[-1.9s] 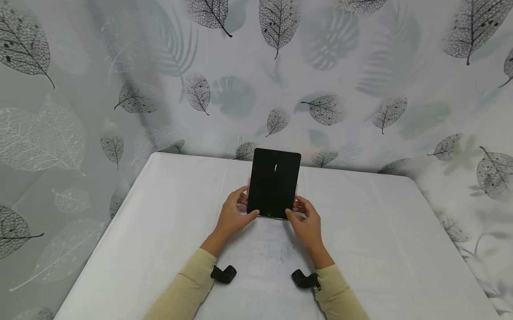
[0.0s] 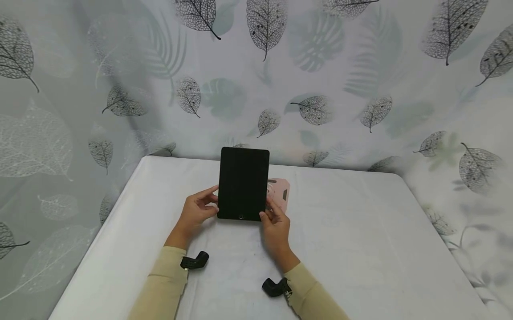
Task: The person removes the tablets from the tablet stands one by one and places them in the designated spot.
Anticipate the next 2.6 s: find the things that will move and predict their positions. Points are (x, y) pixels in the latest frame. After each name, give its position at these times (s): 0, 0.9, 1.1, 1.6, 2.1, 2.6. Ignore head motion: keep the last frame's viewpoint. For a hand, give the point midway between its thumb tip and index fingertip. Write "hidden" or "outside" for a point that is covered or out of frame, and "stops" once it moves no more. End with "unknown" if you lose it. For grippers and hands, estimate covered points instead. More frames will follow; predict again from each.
black tablet: (243, 184) (215, 187) (212, 189) (209, 197) stops
left hand: (220, 198) (193, 200) (190, 203) (189, 206) stops
right hand: (265, 204) (238, 207) (234, 208) (229, 212) stops

